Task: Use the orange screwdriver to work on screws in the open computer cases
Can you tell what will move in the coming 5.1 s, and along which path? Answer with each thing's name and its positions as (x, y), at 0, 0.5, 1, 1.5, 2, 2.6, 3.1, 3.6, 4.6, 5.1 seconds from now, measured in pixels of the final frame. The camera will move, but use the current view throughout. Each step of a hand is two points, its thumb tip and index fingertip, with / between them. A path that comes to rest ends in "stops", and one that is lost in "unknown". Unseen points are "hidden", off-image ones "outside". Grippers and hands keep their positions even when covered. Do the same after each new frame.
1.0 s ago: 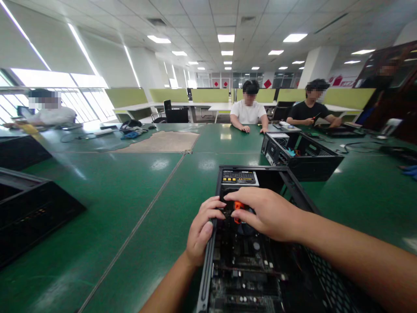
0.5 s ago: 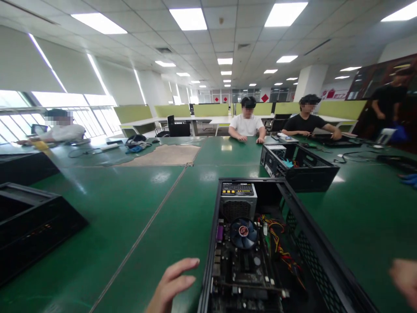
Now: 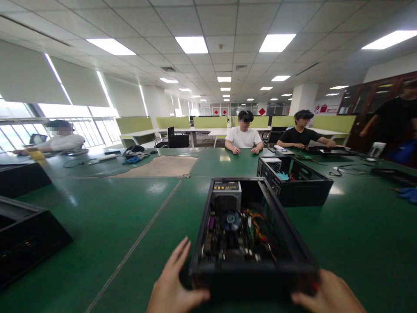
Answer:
orange screwdriver: (315, 284) hidden hidden hidden (314, 297) (289, 246) (274, 246) (275, 249) (245, 261) (235, 267)
open computer case with black fan: (246, 233) (240, 147) stops
open computer case with turquoise fan: (293, 180) (291, 176) (292, 184) (299, 248) (279, 284) (259, 274) (246, 263) (250, 267) (248, 280) (244, 283)
left hand: (206, 269)/(195, 233) (226, 227)/(216, 213) (227, 225)/(219, 216) (210, 214)/(214, 209) (237, 238)/(237, 251) (212, 262)/(212, 275) (214, 259)/(214, 275) (216, 257)/(215, 274) (217, 257)/(217, 275) (217, 259)/(218, 276)
right hand: (293, 278)/(290, 269) (284, 185)/(283, 173) (268, 191)/(273, 188) (252, 276)/(246, 260) outside/(267, 279) (284, 254)/(280, 251) (272, 250)/(265, 250) (273, 255)/(267, 254) (250, 272)/(241, 275) (241, 271)/(234, 275)

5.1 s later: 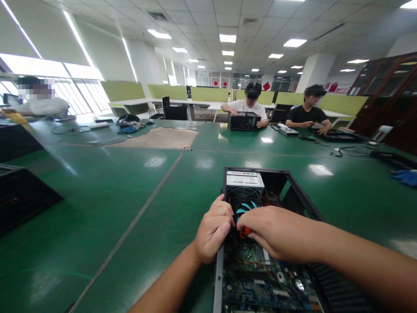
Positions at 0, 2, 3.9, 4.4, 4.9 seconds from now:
orange screwdriver: (245, 232) (284, 222) hidden hidden hidden
open computer case with black fan: (244, 122) (244, 122) hidden hidden (349, 251)
open computer case with turquoise fan: (270, 245) (238, 188) (260, 122) stops
green RAM stick: hidden hidden (238, 189) (226, 198) (227, 202)
left hand: (229, 225)/(228, 240) (219, 229)/(213, 208) (221, 196)/(219, 186) (225, 200)/(224, 198) (225, 202)/(222, 196)
right hand: (251, 236)/(243, 238) (264, 210)/(265, 201) unknown

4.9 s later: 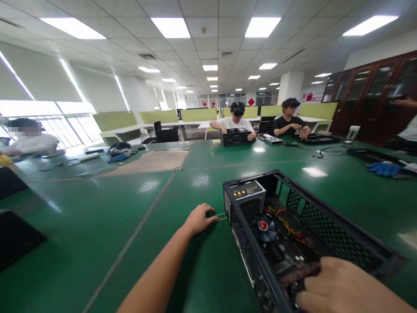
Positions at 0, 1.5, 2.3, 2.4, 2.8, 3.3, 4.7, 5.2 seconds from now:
orange screwdriver: hidden (370, 220) (268, 198) (271, 197) (267, 199) (263, 208) (262, 200) (271, 215)
open computer case with black fan: (293, 239) (280, 249) (269, 251) (271, 254) (269, 253) (271, 252) (274, 253) (247, 215)
green RAM stick: (220, 217) (298, 271) stops
left hand: (217, 217)/(214, 211) (244, 229)/(246, 221) (228, 203)/(227, 220) stops
right hand: (294, 306)/outside (358, 232)/(348, 209) (267, 202)/(260, 197) (269, 201)/(262, 196) (266, 204)/(260, 200) (263, 209)/(256, 199) (267, 196)/(262, 197) unknown

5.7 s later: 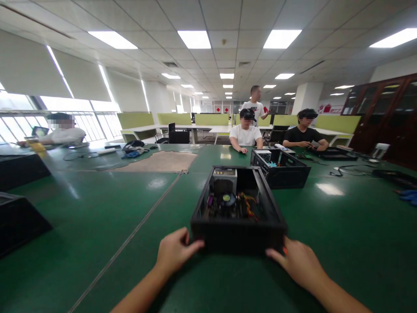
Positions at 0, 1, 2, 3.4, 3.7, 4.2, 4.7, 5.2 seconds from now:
orange screwdriver: (285, 250) hidden hidden (267, 230) (269, 233) (274, 236) (274, 235) (274, 241)
open computer case with black fan: (238, 209) (235, 155) stops
open computer case with turquoise fan: (280, 169) (276, 169) hidden (258, 264) (260, 267) (262, 268) (263, 268) (265, 270)
left hand: (203, 241)/(188, 248) (218, 228)/(210, 238) (212, 224)/(207, 228) (232, 233)/(223, 250) stops
right hand: (265, 225)/(266, 217) (266, 176)/(268, 173) unknown

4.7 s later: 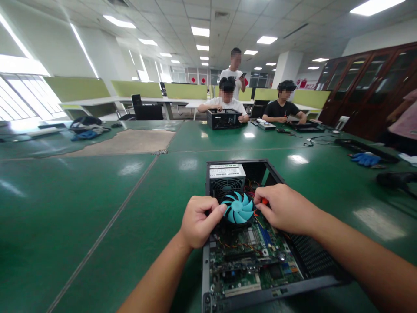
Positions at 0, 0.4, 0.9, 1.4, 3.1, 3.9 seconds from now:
orange screwdriver: (264, 203) (263, 207) (240, 214) hidden (299, 254) hidden
open computer case with black fan: (224, 119) (224, 119) (224, 119) (224, 119) (224, 119) (254, 144)
open computer case with turquoise fan: (259, 233) (259, 236) (254, 242) (250, 242) (216, 242) (223, 123)
left hand: (226, 206)/(215, 227) (226, 206)/(215, 228) (225, 205)/(215, 229) (226, 207)/(215, 229) (171, 289)/(164, 258) (212, 211)/(204, 197)
right hand: (261, 206)/(259, 210) (252, 213)/(255, 210) (244, 218)/(236, 220) (236, 218)/(235, 222) (275, 258)/(261, 224) (244, 152)/(246, 145)

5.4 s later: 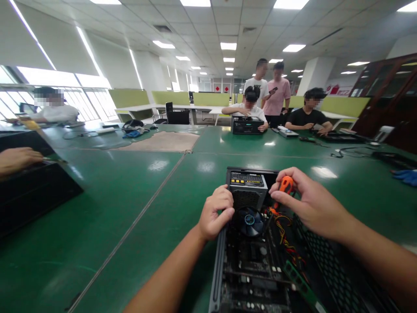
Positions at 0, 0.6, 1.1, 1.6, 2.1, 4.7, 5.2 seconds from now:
orange screwdriver: (283, 191) (272, 200) (271, 204) (271, 205) (246, 205) hidden hidden
open computer case with black fan: (274, 248) (270, 233) (271, 234) (273, 239) (270, 236) hidden (226, 135)
open computer case with turquoise fan: (248, 125) (248, 125) (248, 125) (248, 125) (248, 125) (248, 125) (282, 150)
left hand: (235, 208)/(230, 222) (237, 205)/(223, 216) stops
right hand: (273, 192)/(273, 185) (265, 203)/(261, 198) (264, 207)/(260, 201) (266, 208)/(264, 201) (246, 207)/(235, 205) unknown

